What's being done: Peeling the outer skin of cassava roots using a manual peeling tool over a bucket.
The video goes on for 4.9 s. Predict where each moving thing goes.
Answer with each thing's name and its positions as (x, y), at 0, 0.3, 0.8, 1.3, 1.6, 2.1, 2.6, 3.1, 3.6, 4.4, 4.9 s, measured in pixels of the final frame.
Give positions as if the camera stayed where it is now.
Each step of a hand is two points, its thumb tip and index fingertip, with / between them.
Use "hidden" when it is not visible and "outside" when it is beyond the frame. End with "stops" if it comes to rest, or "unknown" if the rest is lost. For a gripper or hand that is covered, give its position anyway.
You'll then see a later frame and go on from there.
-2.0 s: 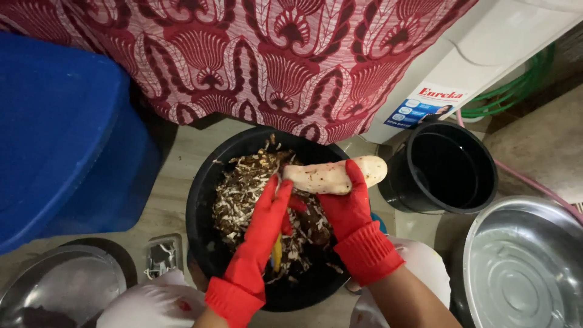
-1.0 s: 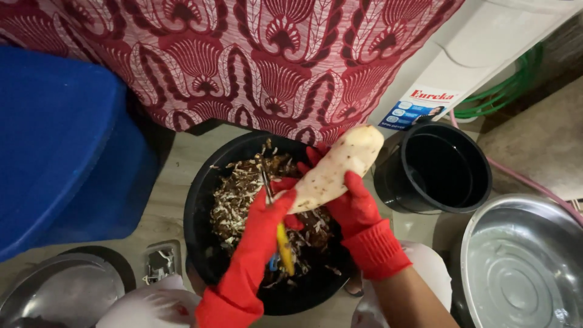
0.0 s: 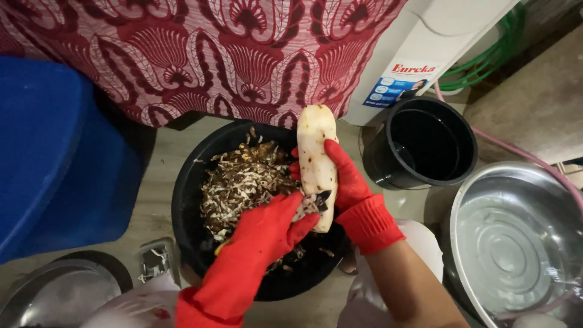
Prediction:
large peeled cassava root: (317, 167) (318, 167) (315, 171) (316, 179) (319, 167) (336, 172) (336, 178) (325, 190) (329, 190) (319, 197) (317, 198)
yellow-handled metal peeler: (296, 211) (308, 202) (305, 205) (289, 243) (296, 220) (308, 248) (296, 217) (292, 188) (305, 211) (297, 216) (295, 187)
left hand: (313, 219)/(300, 195) (325, 211)/(305, 196) (318, 199)/(301, 190) (289, 210)/(302, 209) (317, 218)/(293, 195) (324, 254)/(319, 217) (312, 223)/(296, 203) (310, 193)/(294, 191) (322, 218)/(301, 192) (309, 221)/(293, 185) (306, 194)/(286, 177)
right hand: (337, 140)/(296, 146) (333, 146)/(301, 152) (325, 150)/(296, 159) (330, 156)/(289, 164) (333, 156)/(310, 136) (356, 143)/(317, 138) (358, 149)/(315, 148) (340, 154)/(297, 161) (352, 153)/(313, 169) (320, 157)/(290, 175) (314, 153)/(286, 171)

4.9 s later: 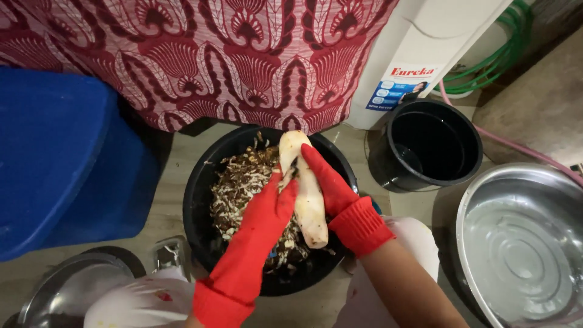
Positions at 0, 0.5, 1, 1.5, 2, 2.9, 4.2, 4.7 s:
large peeled cassava root: (305, 190) (305, 189) (299, 193) (293, 205) (286, 191) (286, 186) (328, 161) (316, 169)
yellow-handled metal peeler: (286, 180) (281, 201) (266, 228) (272, 189) (254, 177) (254, 170) (250, 238) (304, 206)
left hand: (294, 185)/(280, 173) (290, 209)/(281, 185) (255, 181)/(274, 180) (284, 193)/(263, 166) (266, 181)/(251, 168) (263, 178)/(253, 169) (253, 214)/(247, 211) (309, 221)/(300, 190)
right hand: (301, 148)/(278, 166) (296, 148)/(295, 138) (305, 150)/(279, 162) (267, 204)/(269, 158) (277, 213)/(282, 162) (276, 209)/(283, 158) (354, 133)/(315, 133) (329, 136)/(300, 142)

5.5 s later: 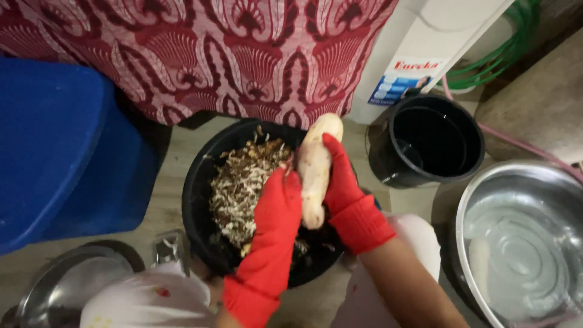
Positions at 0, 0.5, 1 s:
large peeled cassava root: (315, 170) (311, 179) (306, 182)
yellow-handled metal peeler: (295, 169) (297, 163) (288, 181)
left hand: (298, 176)/(288, 165) (299, 175)/(290, 156) (288, 189)/(282, 159)
right hand: (335, 146)/(309, 140) (314, 142)/(290, 150) (301, 153)/(285, 162)

